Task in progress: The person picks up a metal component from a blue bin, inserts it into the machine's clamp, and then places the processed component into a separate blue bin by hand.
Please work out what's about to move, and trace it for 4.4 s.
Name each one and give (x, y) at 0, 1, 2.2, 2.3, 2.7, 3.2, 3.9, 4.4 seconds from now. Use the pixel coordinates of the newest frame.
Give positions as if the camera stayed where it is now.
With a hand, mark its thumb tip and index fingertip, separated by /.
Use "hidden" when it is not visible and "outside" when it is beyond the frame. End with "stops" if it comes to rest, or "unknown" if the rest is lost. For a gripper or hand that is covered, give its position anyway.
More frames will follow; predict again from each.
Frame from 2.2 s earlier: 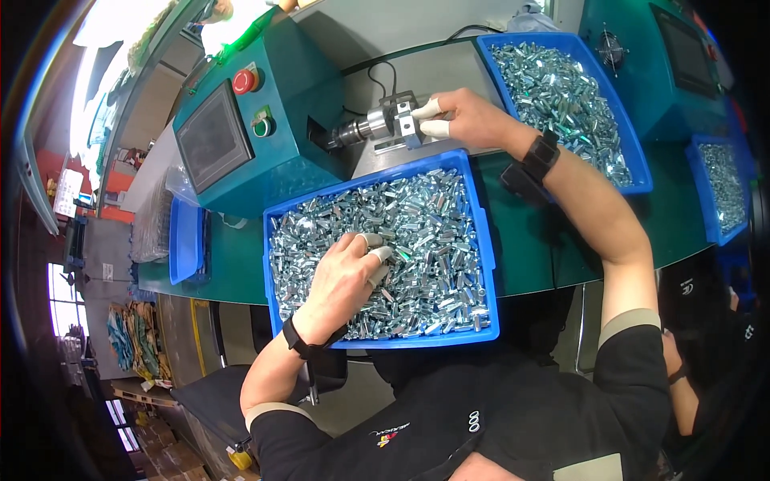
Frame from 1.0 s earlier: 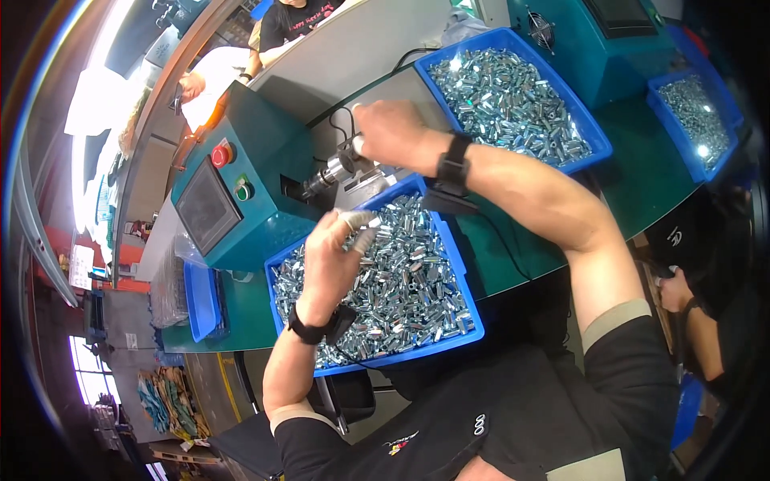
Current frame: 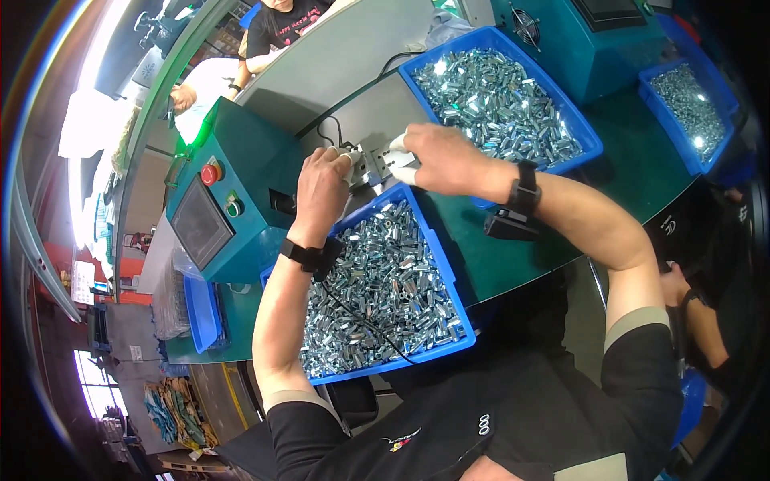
sliding metal clamp block: (377, 167) (357, 175) (371, 166) stops
small silver metal sleeve: (356, 152) hidden hidden hidden (382, 118) (431, 101) hidden hidden
small silver metal sleeve: hidden hidden hidden hidden hidden hidden (395, 248) (377, 192)
left hand: (340, 175)/(349, 163) (366, 356)/(359, 347) (384, 364)/(378, 355) (384, 364)/(378, 354) (384, 360)/(376, 348) (372, 351)/(367, 341) (389, 263)/(387, 260) (378, 230)/(379, 218)
right hand: (399, 169)/(399, 148) (376, 174)/(366, 170) (377, 148)/(386, 133) (369, 151)/(378, 127) (379, 133)/(385, 108) (432, 108)/(440, 87) (373, 128)/(374, 126) (372, 127)/(373, 127)

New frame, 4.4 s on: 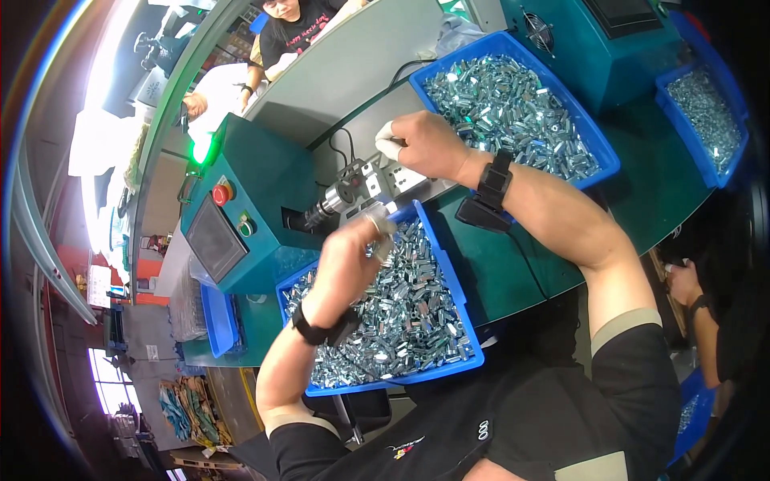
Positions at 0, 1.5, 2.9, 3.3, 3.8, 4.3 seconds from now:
sliding metal clamp block: (381, 184) (381, 183) (360, 192) (358, 193) (358, 194) (381, 180)
small silver metal sleeve: (390, 209) (368, 175) hidden hidden hidden hidden
left hand: (391, 247)/(392, 236) (356, 187)/(359, 179) (337, 280)/(335, 263) (347, 285)/(345, 267) (349, 292)/(347, 275) (369, 297)/(371, 286)
right hand: (383, 144)/(384, 142) (387, 181)/(393, 171) (375, 195)/(367, 187) (374, 197)/(364, 189) (373, 198)/(364, 190) (377, 168)/(388, 163)

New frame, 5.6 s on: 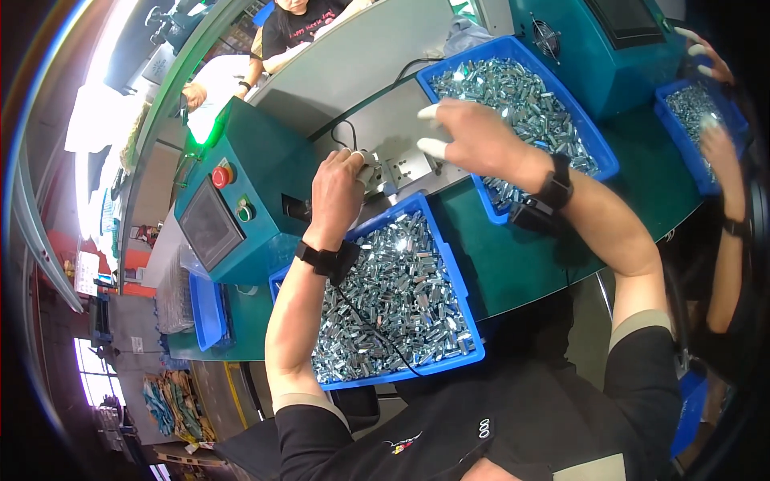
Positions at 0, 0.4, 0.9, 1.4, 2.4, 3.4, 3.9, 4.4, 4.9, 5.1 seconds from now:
sliding metal clamp block: (390, 174) (385, 179) (372, 177) (360, 183) (369, 183) (392, 172) (392, 172) (392, 172) (380, 176) (379, 174)
small silver metal sleeve: hidden hidden hidden hidden hidden (377, 273) (375, 158) (374, 159) hidden hidden
left hand: (351, 179)/(359, 168) (361, 185)/(371, 173) (338, 256)/(342, 235) (341, 289)/(341, 271) (360, 309)/(357, 292) (374, 285)/(373, 275) (372, 170)/(369, 161) (363, 177)/(366, 163) (366, 181)/(370, 168) (364, 189)/(366, 172)
right hand: (426, 140)/(425, 112) (393, 179)/(394, 169) (389, 185)/(380, 174) (378, 192)/(363, 180) (375, 177)/(376, 172) (443, 137)/(449, 120) (427, 135)/(430, 115) (408, 154)/(409, 140) (396, 183)/(385, 168) (393, 181)/(382, 169)

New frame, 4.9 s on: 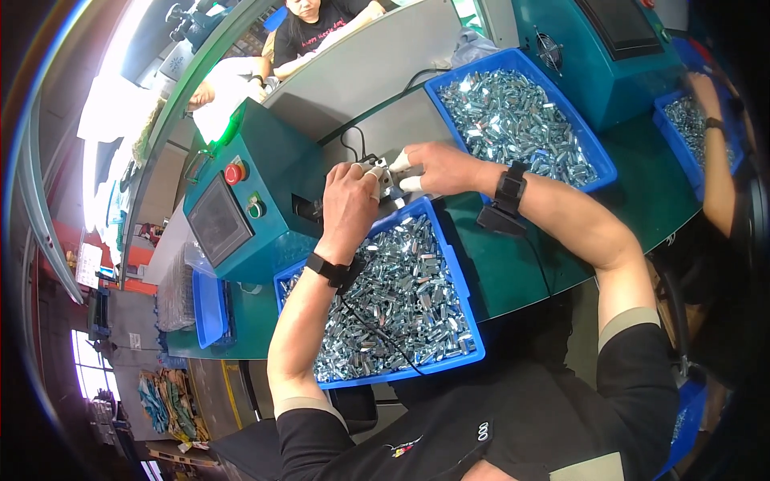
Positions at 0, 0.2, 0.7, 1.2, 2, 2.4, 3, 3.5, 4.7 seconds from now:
sliding metal clamp block: (389, 179) (388, 177) (368, 186) (366, 187) (399, 173) (399, 182) (399, 182) (399, 182) (382, 178)
small silver metal sleeve: hidden hidden hidden hidden hidden (361, 283) (377, 176) (385, 161) hidden
left hand: (375, 184)/(379, 171) (372, 191)/(375, 174) (340, 282)/(339, 262) (351, 285)/(351, 269) (360, 296)/(361, 285) (359, 293)/(358, 282) (378, 188)/(373, 182) (381, 171)/(375, 167) (351, 246)/(356, 228)
right hand: (403, 186)/(393, 172) (400, 185)/(390, 173) (387, 192)/(377, 182) (387, 195)/(375, 184) (388, 158)/(397, 149) (382, 165)/(388, 152) (485, 110)/(490, 91) (426, 143)/(428, 123) (397, 187)/(390, 177)

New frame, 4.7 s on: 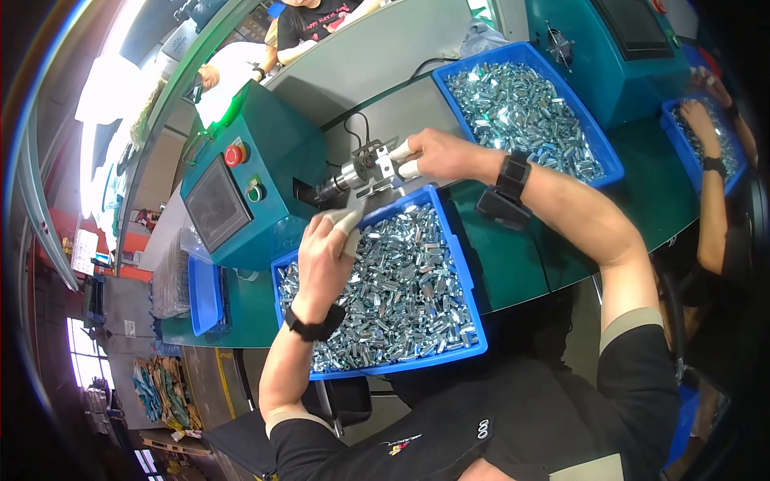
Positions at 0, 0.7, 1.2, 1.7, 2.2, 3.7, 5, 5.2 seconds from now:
sliding metal clamp block: (386, 165) (371, 173) (372, 171) (400, 162) (402, 173) (402, 173) (376, 172) (374, 171)
small silver metal sleeve: hidden hidden hidden hidden (370, 280) (386, 151) hidden hidden
left hand: (353, 233)/(358, 215) (338, 280)/(336, 266) (344, 283)/(343, 269) (368, 296)/(364, 282) (367, 289)/(364, 280) (380, 161)/(379, 159) (335, 291)/(333, 274) (337, 293)/(336, 277)
right hand: (401, 174)/(393, 165) (390, 175)/(377, 169) (392, 177)/(377, 167) (396, 145)/(403, 144) (383, 152)/(388, 135) (403, 145)/(408, 127) (389, 176)/(377, 169) (388, 176)/(378, 167)

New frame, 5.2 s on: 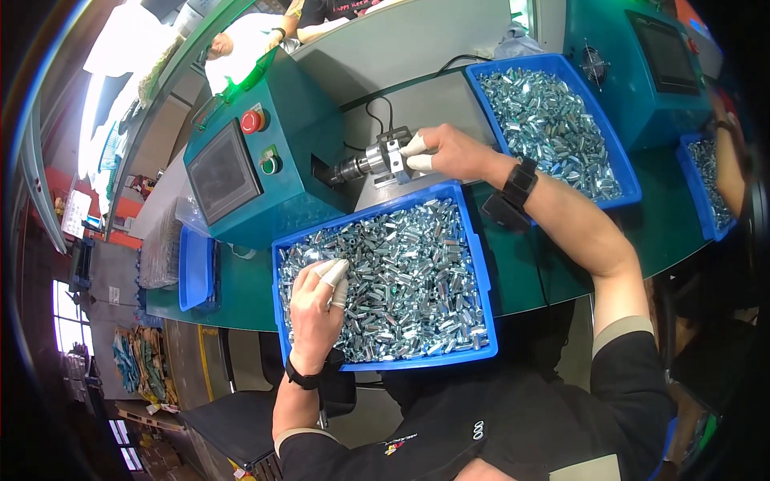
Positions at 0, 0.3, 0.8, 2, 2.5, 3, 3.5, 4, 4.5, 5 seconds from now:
sliding metal clamp block: (396, 159) (395, 161) (397, 159) (423, 156) (423, 156) (419, 158) (408, 153) (396, 159) stops
small silver metal sleeve: hidden hidden hidden (403, 184) (415, 138) (412, 140) hidden hidden hidden hidden
left hand: (345, 282)/(346, 265) (347, 283)/(348, 268) (357, 273)/(357, 257) (401, 199)/(402, 186) (404, 149)/(407, 139) (402, 152)/(407, 146) (378, 206)/(385, 186) (342, 269)/(340, 254) (347, 272)/(347, 258) (359, 258)/(363, 241)
right hand: (412, 166)/(401, 155) (411, 166)/(399, 155) (410, 163)/(404, 154) (515, 123)/(524, 110) (445, 136)/(449, 125) (434, 157)/(429, 143) (424, 162)/(413, 153) (413, 166)/(402, 160) (410, 171)/(399, 156) (410, 164)/(405, 152)

